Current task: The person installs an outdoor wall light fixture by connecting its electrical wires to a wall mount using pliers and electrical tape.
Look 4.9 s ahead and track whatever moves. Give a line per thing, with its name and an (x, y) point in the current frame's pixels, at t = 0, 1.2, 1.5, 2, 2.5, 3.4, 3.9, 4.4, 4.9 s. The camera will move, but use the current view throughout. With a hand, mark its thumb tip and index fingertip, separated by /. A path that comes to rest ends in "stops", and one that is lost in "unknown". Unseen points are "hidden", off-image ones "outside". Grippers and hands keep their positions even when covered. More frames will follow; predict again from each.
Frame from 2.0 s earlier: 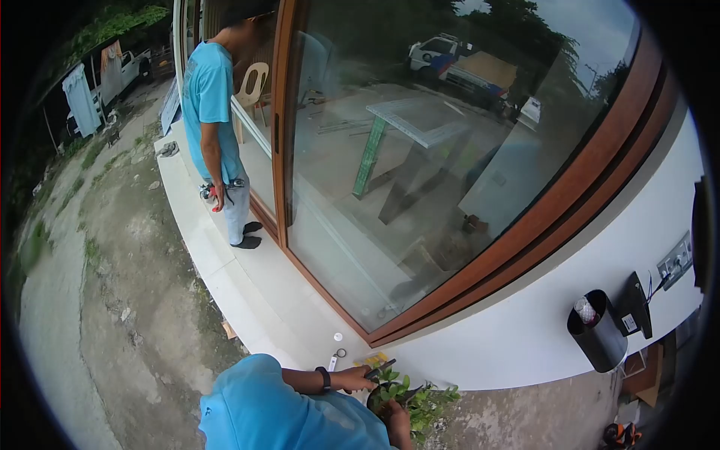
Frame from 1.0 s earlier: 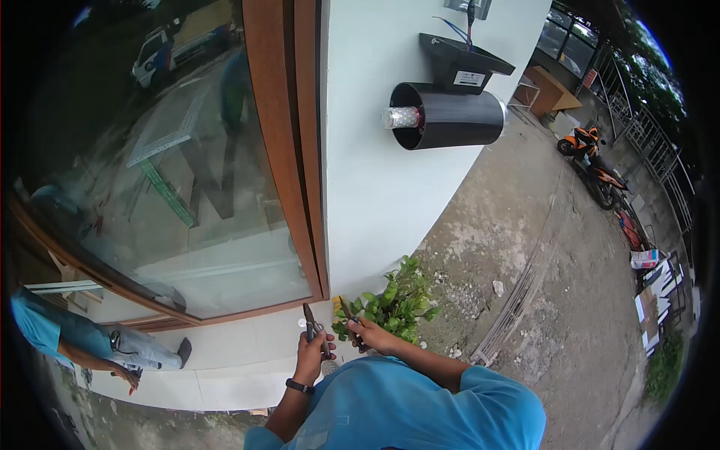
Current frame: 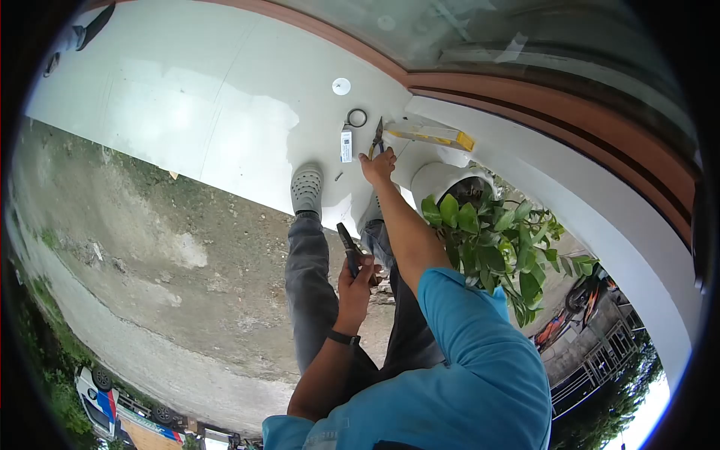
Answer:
combination pliers with blue-grey handles: (352, 252) (432, 376) (397, 345) (395, 340) hidden hidden hidden hidden hidden
left hand: (369, 263)/(366, 262) (428, 391)/(406, 373) (396, 368)/(373, 342) (395, 364)/(369, 335) unknown

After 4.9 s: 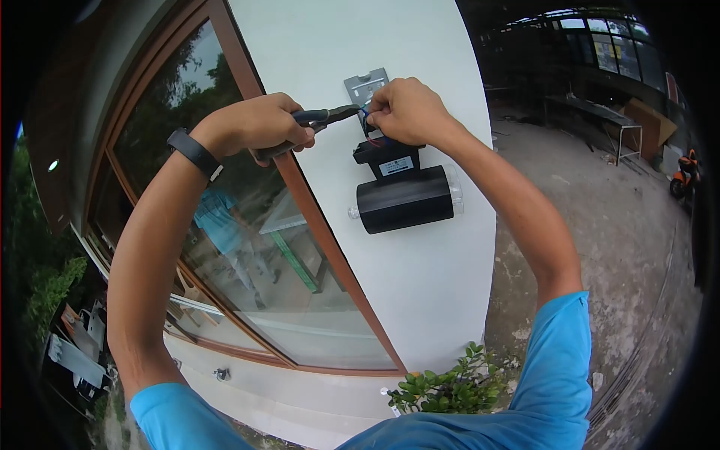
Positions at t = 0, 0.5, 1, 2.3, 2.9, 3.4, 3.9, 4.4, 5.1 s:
combination pliers with blue-grey handles: (314, 120) (313, 113) (323, 122) (327, 107) (325, 110) (330, 114) (312, 115) (325, 102) (310, 115)
left hand: (302, 135)/(298, 140) (283, 140)/(287, 121) (320, 141)/(305, 146) (294, 118)/(297, 107) (288, 131)/(292, 116) (296, 139)/(294, 129) (292, 145)/(279, 138) (286, 115)/(294, 94) (293, 135)/(282, 133)

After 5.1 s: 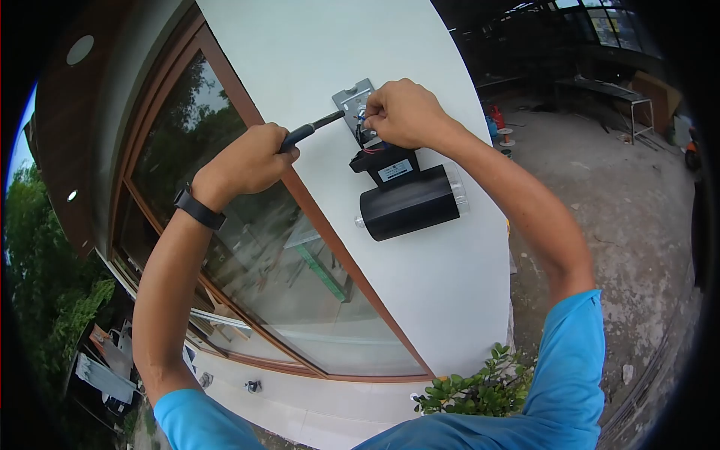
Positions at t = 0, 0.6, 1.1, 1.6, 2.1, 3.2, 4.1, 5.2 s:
combination pliers with blue-grey handles: (303, 132) (317, 123) (317, 150) (312, 128) (319, 137) (331, 161) (326, 162) (329, 154)
left hand: (288, 153)/(279, 152) (278, 147)/(282, 132) (311, 150)/(302, 168) (276, 150)/(284, 130) (312, 156)/(301, 159) (323, 162)/(331, 178) (319, 157)/(340, 172) (326, 154)/(336, 165)

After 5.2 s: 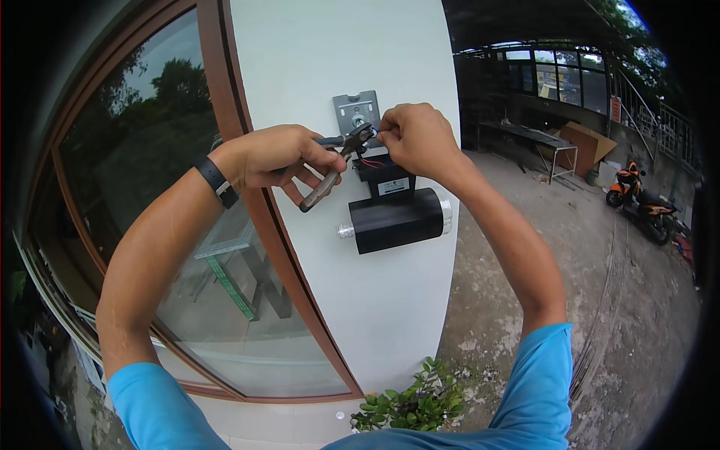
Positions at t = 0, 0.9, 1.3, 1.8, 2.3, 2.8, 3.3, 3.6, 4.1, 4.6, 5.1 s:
combination pliers with blue-grey handles: (339, 156) (299, 154) (255, 320) outside outside (339, 439) (345, 428) (330, 424) stops
left hand: (337, 155)/(340, 170) (294, 157)/(299, 163) (244, 339)/(252, 331) outside outside (322, 449)/(318, 446) outside outside outside outside (148, 384)/(145, 383)
right hand: (386, 137)/(385, 134) (380, 138)/(389, 137) (381, 139)/(391, 134) (457, 377)/(460, 376) outside (329, 444)/(331, 448) (336, 435)/(347, 428) (322, 433)/(333, 424) (292, 426)/(300, 425) (198, 390)/(204, 393) (164, 354)/(179, 359)

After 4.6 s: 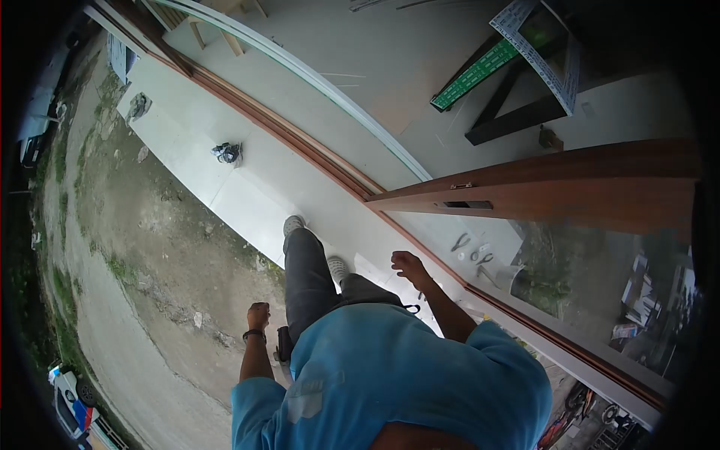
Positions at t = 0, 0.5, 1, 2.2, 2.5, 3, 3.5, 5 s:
left hand: (266, 306)/(269, 309) (249, 157)/(246, 156) (352, 143)/(352, 142) (635, 244)/(633, 245) (663, 308)/(658, 304) (677, 328)/(668, 328) stops
right hand: (394, 260)/(392, 257) (403, 209)/(419, 224) (442, 172)/(451, 196) (599, 219)/(608, 234) (632, 236)/(637, 249) (642, 316)/(643, 330) (640, 331)/(641, 343) (654, 344)/(657, 353)

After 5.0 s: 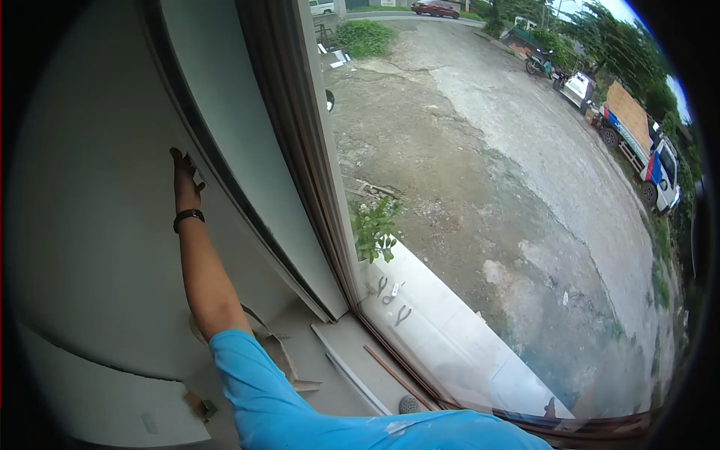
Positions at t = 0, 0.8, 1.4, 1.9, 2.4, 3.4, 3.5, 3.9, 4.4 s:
left hand: (172, 147)/(180, 152) (175, 138)/(177, 148) (174, 135)/(175, 142) (177, 135)/(178, 141) (171, 130)/(173, 143) (172, 134)/(176, 146) (172, 134)/(176, 146) (175, 135)/(177, 146) (175, 143)/(181, 155)
right hand: (231, 157)/(229, 135) (277, 161)/(282, 138) (294, 165)/(301, 143) (303, 179)/(309, 159) (318, 194)/(325, 176) (348, 222)/(354, 207) (351, 225)/(356, 210) (363, 234)/(368, 219) (381, 247)/(385, 233)

